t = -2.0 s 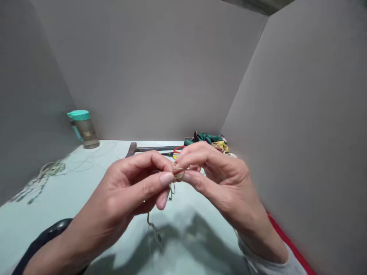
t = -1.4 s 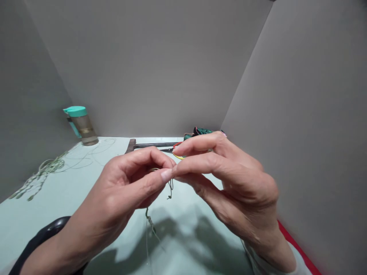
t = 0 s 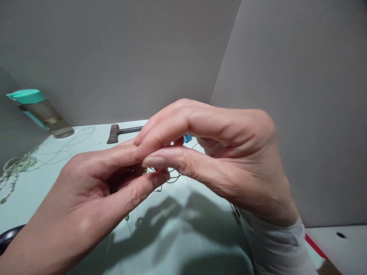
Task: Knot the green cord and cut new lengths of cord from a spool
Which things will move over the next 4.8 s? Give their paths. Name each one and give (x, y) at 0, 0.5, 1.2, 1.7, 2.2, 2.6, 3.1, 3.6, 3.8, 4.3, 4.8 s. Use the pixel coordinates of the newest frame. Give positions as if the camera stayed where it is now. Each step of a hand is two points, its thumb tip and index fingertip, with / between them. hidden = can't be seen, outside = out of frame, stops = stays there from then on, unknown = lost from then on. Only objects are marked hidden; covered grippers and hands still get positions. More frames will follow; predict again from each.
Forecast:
green knotted cord: (167, 174) (178, 193) (162, 156) (163, 153) (159, 151) (156, 153) (151, 152) (151, 157) (148, 158) (150, 161) (145, 155)
left hand: (162, 170)/(167, 170) (176, 189)/(166, 200) (163, 158)/(168, 164) (159, 156)/(167, 155) (156, 152)/(161, 151) (152, 144)/(163, 149) (148, 135)/(152, 153) (150, 147)/(158, 159) (150, 143)/(156, 161) (151, 151)/(151, 158) (150, 150)/(147, 157)
right hand: (142, 154)/(147, 173) (130, 149)/(130, 166) (145, 161)/(161, 154) (155, 159)/(158, 151) (156, 144)/(165, 153) (153, 147)/(165, 153) (149, 157)/(166, 160) (147, 160)/(164, 162) (147, 152)/(161, 162) (147, 151)/(163, 161) (140, 143)/(154, 166)

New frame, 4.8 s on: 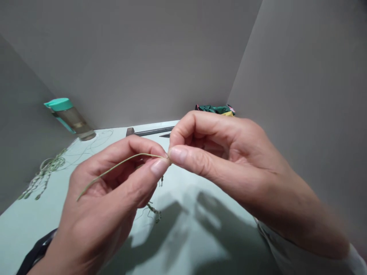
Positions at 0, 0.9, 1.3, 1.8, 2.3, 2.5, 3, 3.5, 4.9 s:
green knotted cord: (167, 159) (154, 172) (160, 178) (179, 181) (175, 162) (183, 179) (177, 171) (177, 169) (171, 144)
left hand: (172, 154)/(167, 161) (172, 174)/(169, 193) (169, 175)/(171, 196) (174, 179)/(168, 180) (171, 158)/(174, 172) (182, 170)/(174, 194) (179, 166)/(176, 183) (176, 162)/(177, 175) (173, 144)/(174, 153)
right hand: (162, 145)/(181, 174) (143, 181)/(144, 216) (156, 163)/(169, 185) (161, 138)/(171, 153) (176, 147)/(187, 163) (185, 146)/(159, 127) (176, 149)/(181, 159) (175, 154)/(184, 135) (168, 162)/(172, 148)

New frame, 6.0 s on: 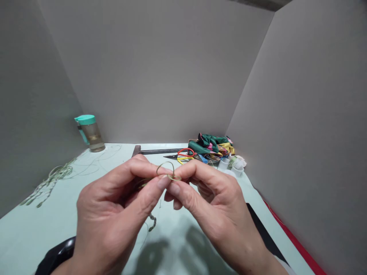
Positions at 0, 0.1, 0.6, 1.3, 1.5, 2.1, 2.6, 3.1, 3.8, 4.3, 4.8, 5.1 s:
green knotted cord: (170, 176) (170, 175) (169, 179) (172, 187) (174, 191) (172, 193) (167, 199) (164, 201) (162, 195) (168, 200) (165, 187) (165, 178)
left hand: (167, 175)/(168, 180) (165, 175)/(171, 180) (167, 173)/(172, 183) (170, 181)/(171, 192) (176, 189)/(172, 192) (175, 190)/(167, 197) (171, 193)/(164, 193) (164, 198)/(152, 204) (167, 195)/(160, 198) (167, 189)/(169, 197) (167, 180)/(166, 190) (172, 178)/(166, 185)
right hand: (164, 180)/(168, 196) (164, 185)/(168, 201) (168, 211)/(174, 230) (175, 192)/(175, 190) (177, 178)/(184, 197) (174, 176)/(185, 198) (167, 178)/(178, 196) (162, 180)/(174, 199) (166, 180)/(167, 196) (167, 181)/(166, 194) (161, 192)/(174, 180) (161, 197)/(168, 207)

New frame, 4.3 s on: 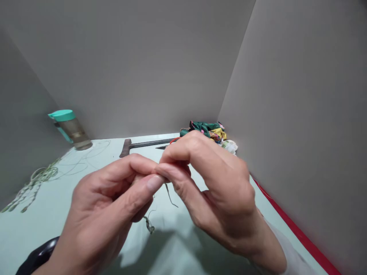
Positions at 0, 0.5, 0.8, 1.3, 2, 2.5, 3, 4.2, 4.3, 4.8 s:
green knotted cord: (165, 183) (161, 172) (160, 163) (161, 163) (164, 169) (162, 172) (163, 174) (170, 174) stops
left hand: (163, 173)/(165, 181) (163, 166)/(162, 175) (167, 162)/(162, 170) (163, 158)/(158, 174) (163, 164)/(162, 183) (163, 166)/(161, 185) (167, 166)/(163, 187) (166, 168)/(169, 185) (164, 169)/(168, 185) (166, 172)/(167, 184)
right hand: (162, 166)/(163, 178) (157, 177)/(169, 164) (157, 182)/(166, 190) (171, 153)/(168, 166) (178, 159)/(163, 168) (173, 168)/(173, 149) (175, 173)/(166, 158) (175, 170)/(177, 181) (174, 169)/(178, 183) (178, 156)/(175, 166)

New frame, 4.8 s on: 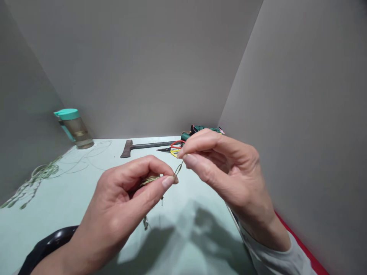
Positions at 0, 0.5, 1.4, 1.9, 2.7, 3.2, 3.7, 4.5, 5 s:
green knotted cord: (174, 176) (170, 168) (179, 187) (172, 171) (168, 175) (166, 176) (166, 174) (165, 177) (166, 173)
left hand: (170, 172)/(170, 184) (170, 165)/(171, 177) (176, 185)/(172, 207) (170, 174)/(172, 186) (165, 163)/(172, 182) (156, 153)/(162, 167) (153, 153)/(157, 171) (159, 154)/(161, 176) (165, 163)/(169, 174)
right hand: (183, 156)/(181, 165) (179, 176)/(182, 188) (162, 155)/(156, 162) (171, 170)/(173, 175) (168, 170)/(177, 184) (169, 169)/(180, 186) (170, 164)/(179, 178) (169, 174)/(182, 184) (166, 167)/(182, 180)

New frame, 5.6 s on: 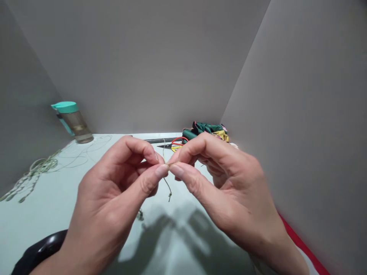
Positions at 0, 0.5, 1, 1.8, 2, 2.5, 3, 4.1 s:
green knotted cord: (167, 167) (166, 160) (166, 165) (166, 169) (167, 170) (168, 170) (167, 165) (161, 159)
left hand: (166, 160)/(156, 163) (162, 158)/(172, 156) (166, 155)/(162, 157) (169, 164)/(166, 172) (170, 165)/(167, 175) (170, 166)/(169, 177) (169, 162)/(164, 169) (167, 154)/(163, 160)
right hand: (172, 165)/(179, 177) (174, 159)/(177, 169) (170, 161)/(176, 172) (174, 158)/(171, 163) (171, 155)/(170, 157) (169, 153)/(172, 151) (167, 154)/(170, 152) (164, 168)/(157, 162)

